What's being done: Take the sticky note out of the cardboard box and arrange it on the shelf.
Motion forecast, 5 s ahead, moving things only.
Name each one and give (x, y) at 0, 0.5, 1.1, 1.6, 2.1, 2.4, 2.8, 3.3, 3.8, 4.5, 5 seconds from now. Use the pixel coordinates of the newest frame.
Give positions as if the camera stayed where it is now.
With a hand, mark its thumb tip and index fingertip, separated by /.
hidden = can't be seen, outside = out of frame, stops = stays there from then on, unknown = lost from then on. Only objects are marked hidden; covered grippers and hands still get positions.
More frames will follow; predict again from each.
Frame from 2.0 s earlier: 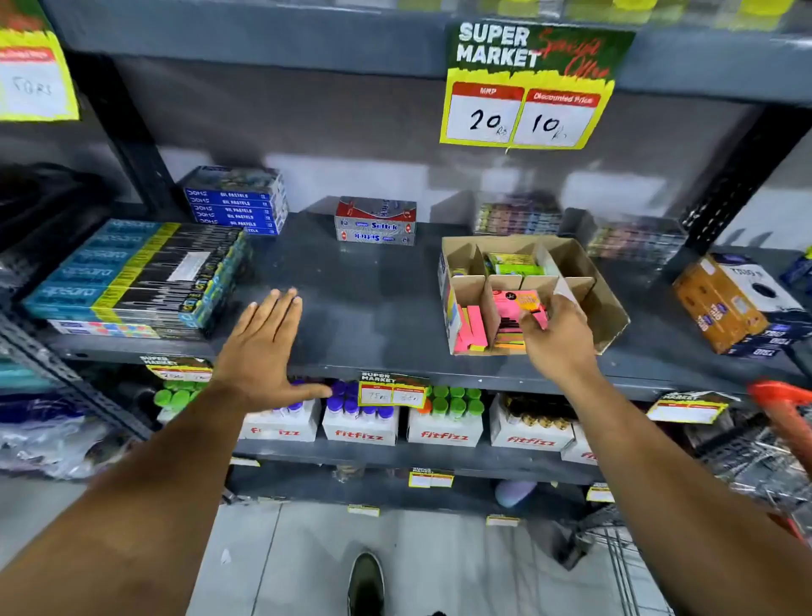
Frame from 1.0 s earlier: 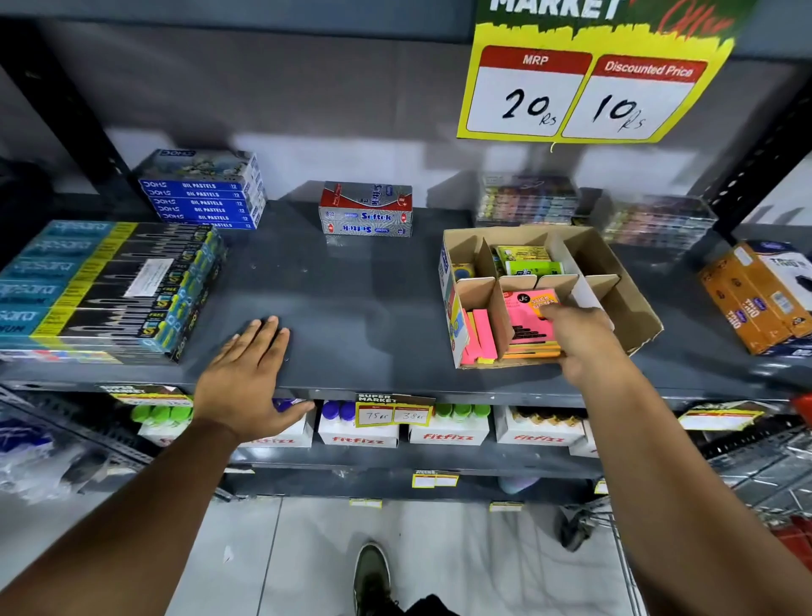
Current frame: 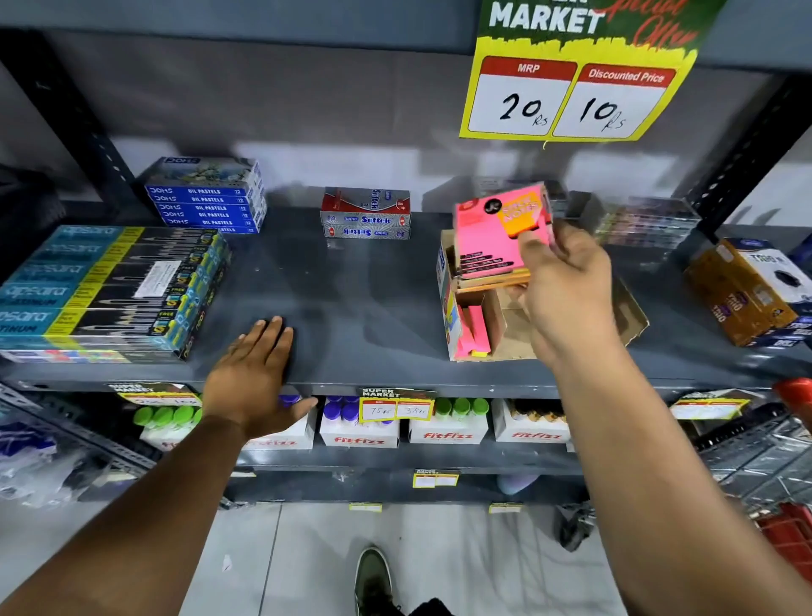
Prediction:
pink sticky note pad: (502, 231) (402, 338) (404, 337) (405, 342) (402, 340) (372, 317) (323, 352) stops
yellow sticky note pad: hidden hidden hidden hidden hidden (380, 343) (380, 343) (381, 345) (334, 274) (324, 297) (326, 297)
right hand: (523, 235)/(514, 229) (412, 341)/(408, 343) (425, 335)/(422, 338) (436, 339)/(452, 315) (412, 377)/(394, 288) (380, 355)/(367, 258) (334, 387)/(324, 303) (410, 380)/(391, 312) (358, 312)/(343, 248) (344, 326)/(331, 278) (415, 384)/(388, 306)

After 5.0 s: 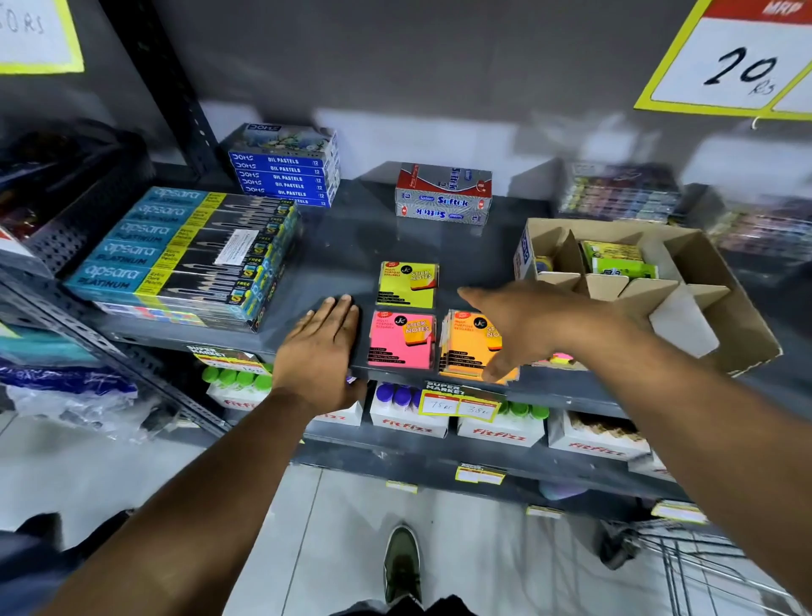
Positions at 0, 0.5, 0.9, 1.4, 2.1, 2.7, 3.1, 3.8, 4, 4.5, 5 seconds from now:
orange sticky note pad: (476, 344) (479, 295) (472, 279) (462, 287) stops
pink sticky note pad: hidden (478, 346) (478, 346) (478, 346) (409, 322) (396, 341) stops
yellow sticky note pad: hidden hidden hidden hidden (476, 355) (476, 355) (470, 347) (402, 279) stops
right hand: (489, 387)/(464, 297) (485, 325)/(465, 238) (485, 305)/(473, 265) (476, 349)/(452, 267) (410, 354)/(391, 267) (451, 358)/(428, 261) (476, 383)/(451, 288) (412, 307)/(406, 253) (414, 310)/(404, 250) (467, 378)/(446, 294) (473, 385)/(448, 300)

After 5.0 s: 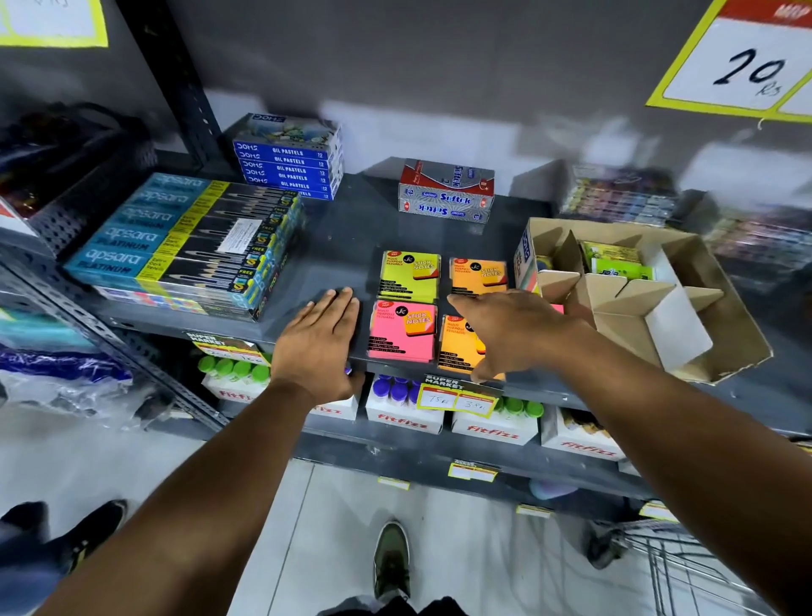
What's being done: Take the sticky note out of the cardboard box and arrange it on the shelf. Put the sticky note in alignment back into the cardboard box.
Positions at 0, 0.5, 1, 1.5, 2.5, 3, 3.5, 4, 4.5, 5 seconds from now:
orange sticky note pad: (467, 344) (476, 270) (473, 280) (452, 239) (403, 267) (393, 314) (397, 321) (403, 318) (409, 320) (420, 350)
left hand: (361, 370)/(349, 300) (357, 372)/(349, 303) (357, 368)/(350, 302) (358, 370)/(349, 305) (359, 367)/(349, 305) (360, 366)/(350, 306) (362, 368)/(351, 300) (366, 378)/(350, 298) (391, 313)/(401, 324) (385, 346)/(398, 358)
right hand: (472, 379)/(449, 295) (486, 297)/(471, 236) (481, 315)/(480, 275) (452, 271)/(443, 211) (411, 301)/(406, 258) (408, 353)/(397, 295) (406, 362)/(397, 304) (420, 305)/(448, 297) (433, 330)/(412, 328) (452, 373)/(430, 369)

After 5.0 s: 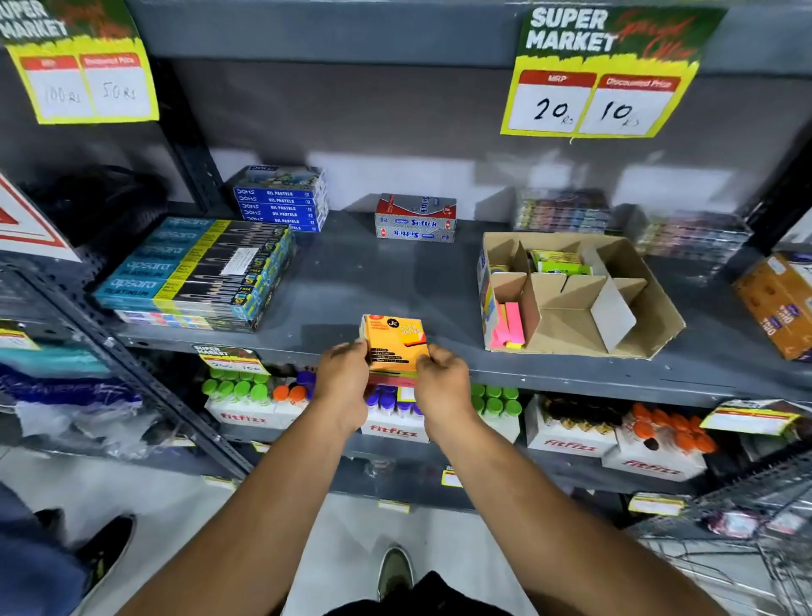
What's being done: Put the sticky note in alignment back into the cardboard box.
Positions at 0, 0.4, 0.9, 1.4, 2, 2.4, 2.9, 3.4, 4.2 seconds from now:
orange sticky note pad: (395, 344) (432, 365) (575, 361) (601, 333) (580, 317) stops
left hand: (364, 342)/(375, 350) (409, 358)/(417, 367) (548, 347)/(558, 365) (580, 340)/(588, 348) (562, 361)/(574, 332) (572, 361)/(585, 331) (570, 358)/(565, 333) (494, 323)/(498, 319) (497, 331)/(490, 290)
right hand: (423, 362)/(404, 360) (459, 379)/(441, 375) (608, 378)/(601, 382) (620, 345)/(619, 358) (594, 322)/(595, 340) (599, 343)/(607, 334) (634, 341)/(653, 338) (676, 336)/(663, 326) (660, 335)/(675, 308)

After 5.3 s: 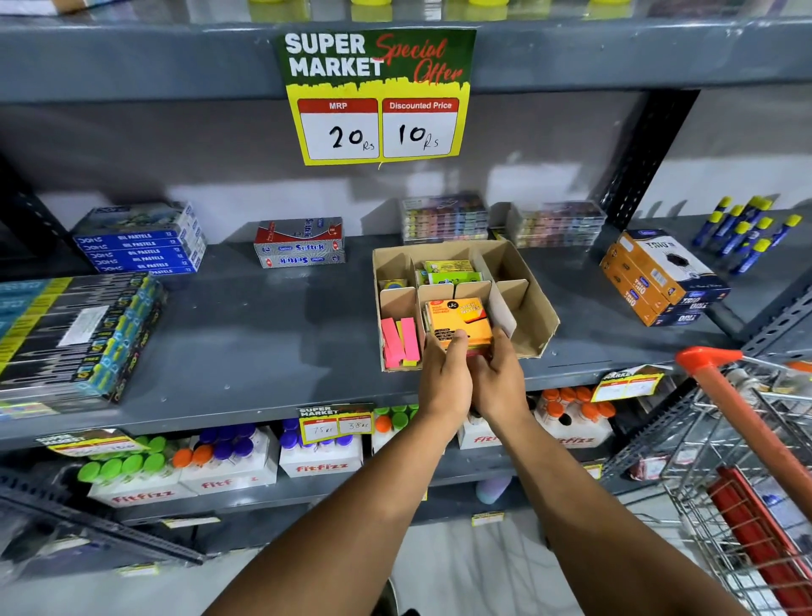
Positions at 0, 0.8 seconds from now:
left hand: (463, 326)/(444, 322) (435, 339)/(452, 337)
right hand: (474, 349)/(472, 324) (483, 380)/(477, 324)

